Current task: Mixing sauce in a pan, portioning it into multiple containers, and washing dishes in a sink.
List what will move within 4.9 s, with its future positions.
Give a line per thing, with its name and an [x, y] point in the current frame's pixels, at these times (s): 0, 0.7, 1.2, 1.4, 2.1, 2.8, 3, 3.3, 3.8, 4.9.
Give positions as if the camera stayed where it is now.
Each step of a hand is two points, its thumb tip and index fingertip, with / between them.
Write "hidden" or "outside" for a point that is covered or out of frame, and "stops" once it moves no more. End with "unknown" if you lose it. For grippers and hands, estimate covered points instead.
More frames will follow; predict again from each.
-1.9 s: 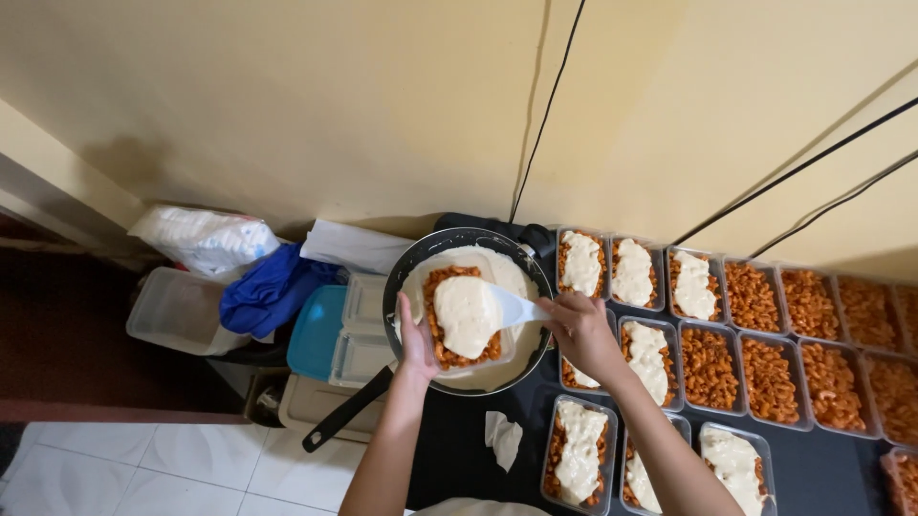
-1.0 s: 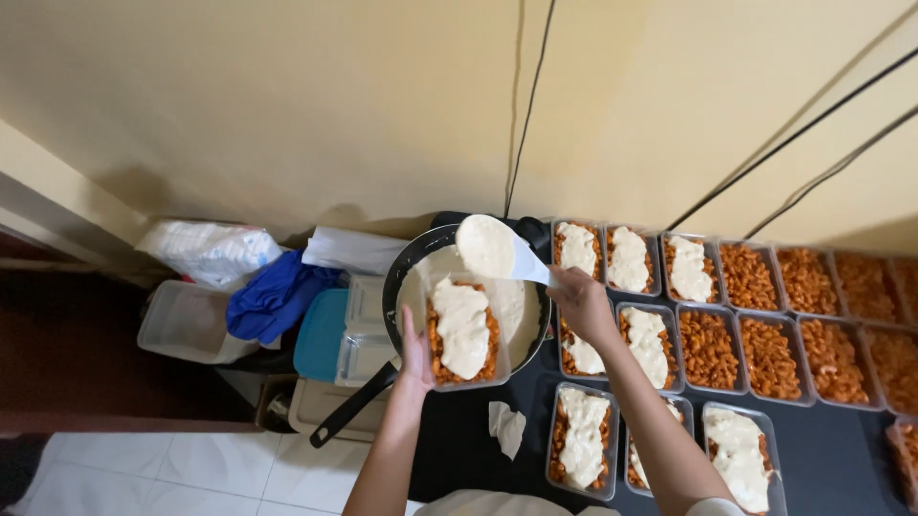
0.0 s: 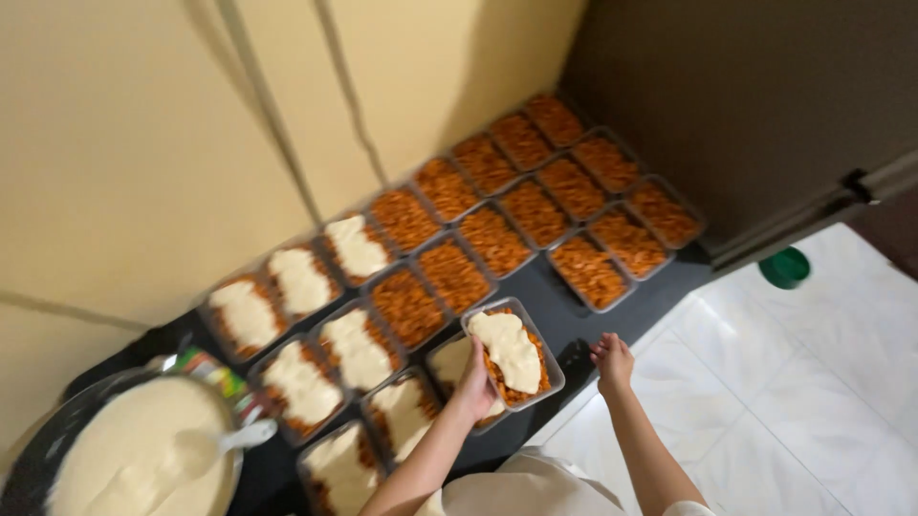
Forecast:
clear tub of macaroni: [512, 354] [520, 336] stops
clear tub of macaroni: [590, 271] [591, 290] [329, 485] outside outside outside outside outside outside [391, 374]
white plastic serving spoon: [222, 444] [222, 444] [222, 444] [218, 448] [197, 480] outside outside outside [6, 504] [230, 438]
left hand: [472, 328]/[498, 334] [460, 328]/[464, 322] [290, 485]/[312, 481] outside outside outside outside outside outside [326, 370]/[393, 353]
right hand: [611, 333]/[600, 335] [625, 321]/[624, 327] [337, 413]/[344, 425] [253, 450]/[255, 421] [219, 480]/[198, 472] outside/[96, 509] outside [68, 501]/[52, 511] [88, 473]/[41, 483] [480, 353]/[464, 355]

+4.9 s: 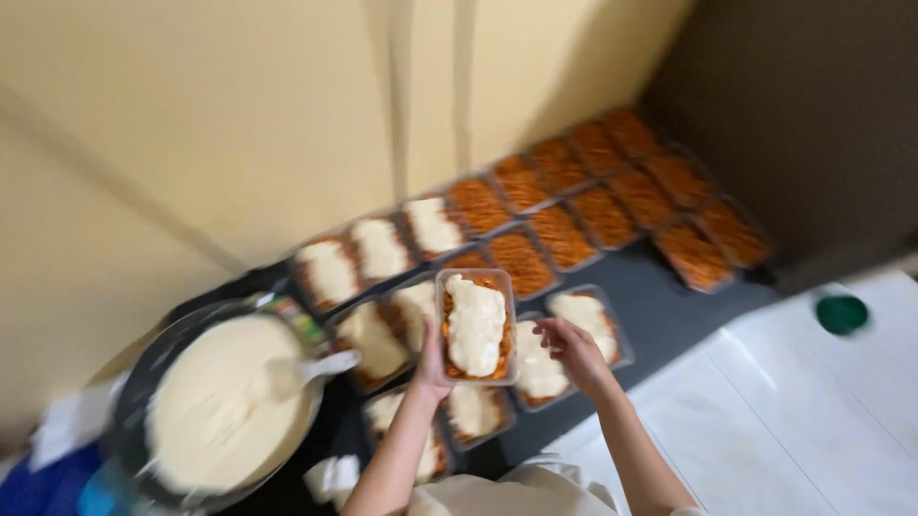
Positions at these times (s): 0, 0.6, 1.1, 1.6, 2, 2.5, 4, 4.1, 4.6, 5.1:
clear tub of macaroni: [476, 325] [661, 303] [637, 308] stops
clear tub of macaroni: [694, 254] [694, 254] [695, 253] [529, 352] [291, 420] outside [172, 448] [180, 449] [189, 459] [172, 485]
white plastic serving spoon: [306, 371] [306, 371] [306, 371] [306, 371] [306, 371] [293, 370] [179, 421] [173, 407] [148, 410] [255, 358]
left hand: [426, 309]/[480, 307] [656, 294]/[645, 307] [589, 318]/[583, 321] [470, 320]/[503, 326] [262, 434]/[306, 405] outside [60, 515]/[149, 443] [63, 515]/[156, 440] outside/[165, 449] outside/[158, 479]
right hand: [556, 322]/[538, 324] [703, 315]/[684, 312] [706, 288]/[705, 290] [566, 305]/[560, 304] [354, 414]/[334, 394] [329, 365]/[301, 342] [231, 387]/[209, 394] [229, 376]/[208, 385] [231, 375]/[194, 387] [303, 360]/[291, 347]

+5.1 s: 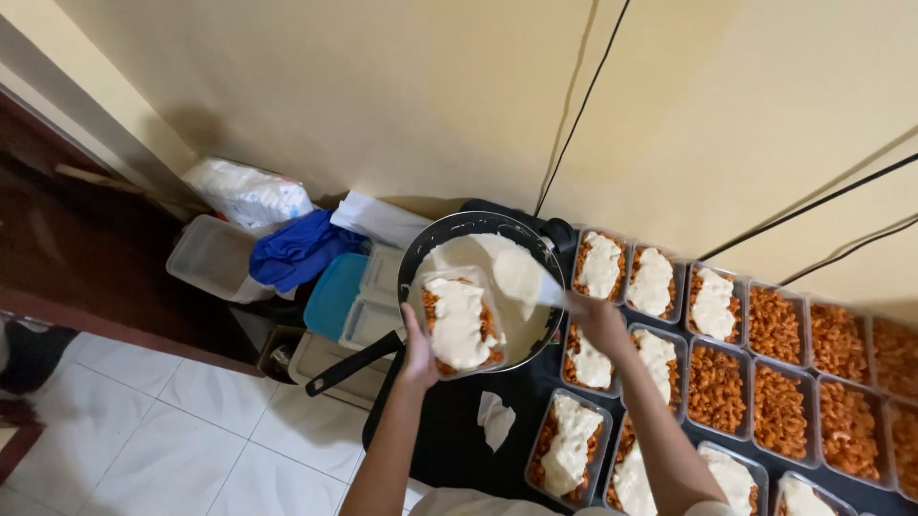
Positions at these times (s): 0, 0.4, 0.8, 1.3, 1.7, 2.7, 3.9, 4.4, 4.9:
clear tub of macaroni: [460, 322] [487, 323] [523, 323] [494, 308] [475, 311] [527, 304] outside outside outside
white plastic serving spoon: [536, 284] [555, 333] stops
left hand: [402, 293]/[440, 306] [440, 281]/[497, 296] [478, 280]/[531, 303] [440, 277]/[489, 293] [412, 270]/[491, 293] [487, 271]/[543, 280] outside outside [512, 448]/[500, 431]
right hand: [567, 317]/[563, 299] [533, 342]/[536, 306] [548, 359]/[553, 320] [555, 383]/[544, 359] [544, 369]/[540, 341] [541, 367]/[561, 317] outside outside outside

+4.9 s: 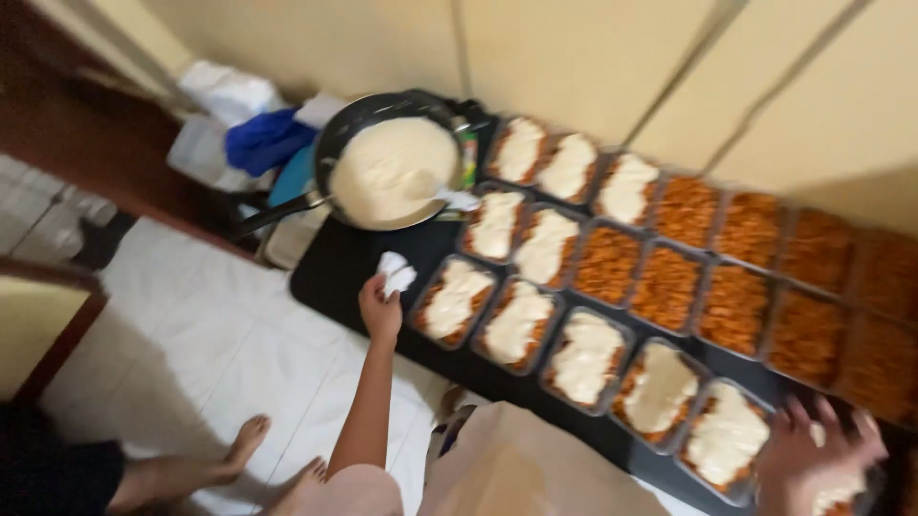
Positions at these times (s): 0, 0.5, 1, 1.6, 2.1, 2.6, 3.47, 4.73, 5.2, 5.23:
crumpled white tissue: [394, 272] [418, 277] [474, 274] [548, 271] [626, 352] outside outside outside hidden hidden
left hand: [399, 292]/[388, 277] [413, 280]/[409, 270] [480, 290]/[484, 274] [548, 284]/[544, 274] [618, 362]/[620, 357] outside outside outside outside outside
right hand: [863, 430]/[851, 414] [476, 271]/[437, 250] [460, 285]/[473, 244] [577, 350]/[565, 304] [708, 421]/[661, 361] outside outside outside outside outside

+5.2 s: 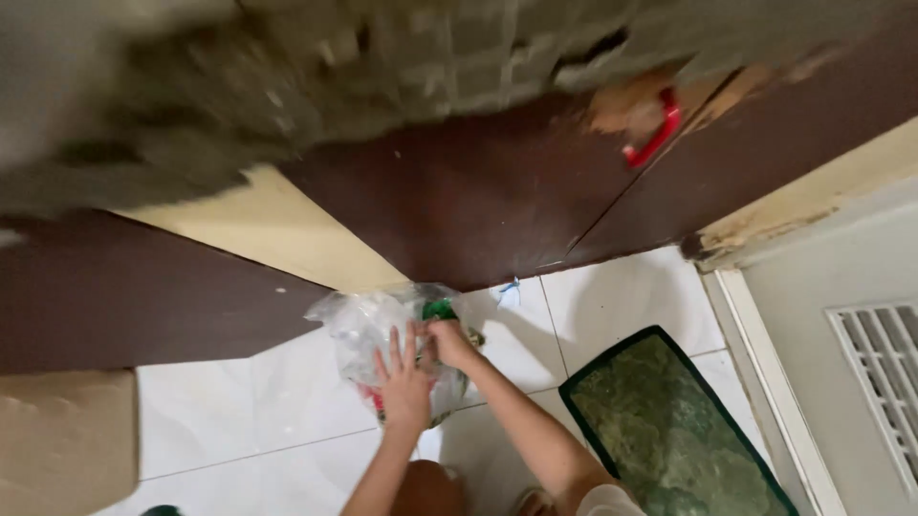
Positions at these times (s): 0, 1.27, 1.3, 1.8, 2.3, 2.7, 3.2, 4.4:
left hand: [420, 384]/[420, 349] [354, 436]/[307, 395] [338, 440]/[297, 396] [295, 418]/[294, 393] outside/[347, 451] unknown
right hand: [427, 347]/[419, 345] [399, 311]/[395, 314] [393, 306]/[387, 311] [391, 265]/[385, 268] [791, 480]/[766, 455] unknown

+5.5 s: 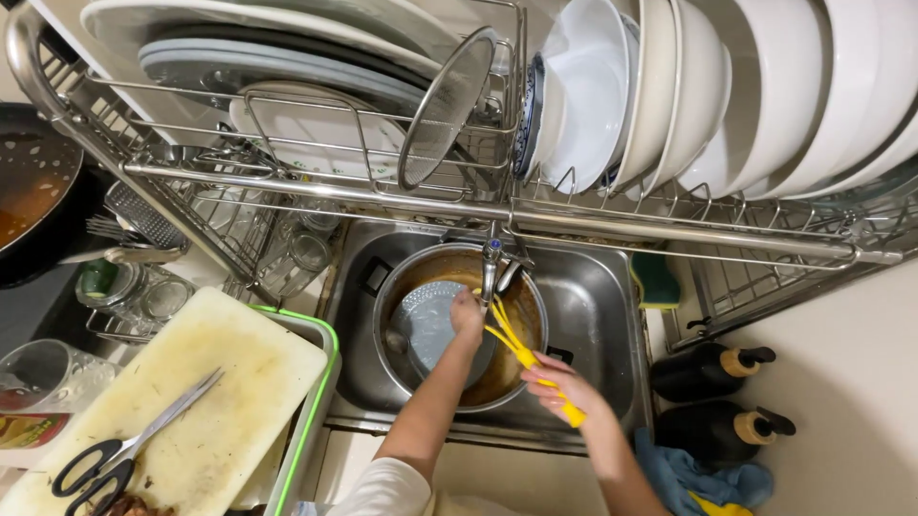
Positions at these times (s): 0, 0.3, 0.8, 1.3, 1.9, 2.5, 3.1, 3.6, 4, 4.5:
yellow whisk: [528, 358] [503, 350] [512, 357] [520, 347] [519, 375] [546, 365] [539, 377] [539, 375] [526, 374] [510, 364]
left hand: [466, 290]/[474, 293] [487, 307]/[471, 296] [454, 294]/[485, 296] [497, 306]/[511, 312] [485, 312]/[483, 299] [490, 303]/[490, 288] [489, 322]/[493, 320] [482, 328]/[476, 318] [475, 303]/[472, 297] [476, 298]/[484, 296]
right hand: [532, 371]/[525, 364] [506, 348]/[494, 349] [527, 363]/[498, 364] [527, 337]/[511, 353] [533, 390]/[516, 401] [567, 385]/[543, 390] [567, 397]/[541, 398] [569, 396]/[552, 398] [547, 395]/[537, 397] [524, 380]/[503, 388]

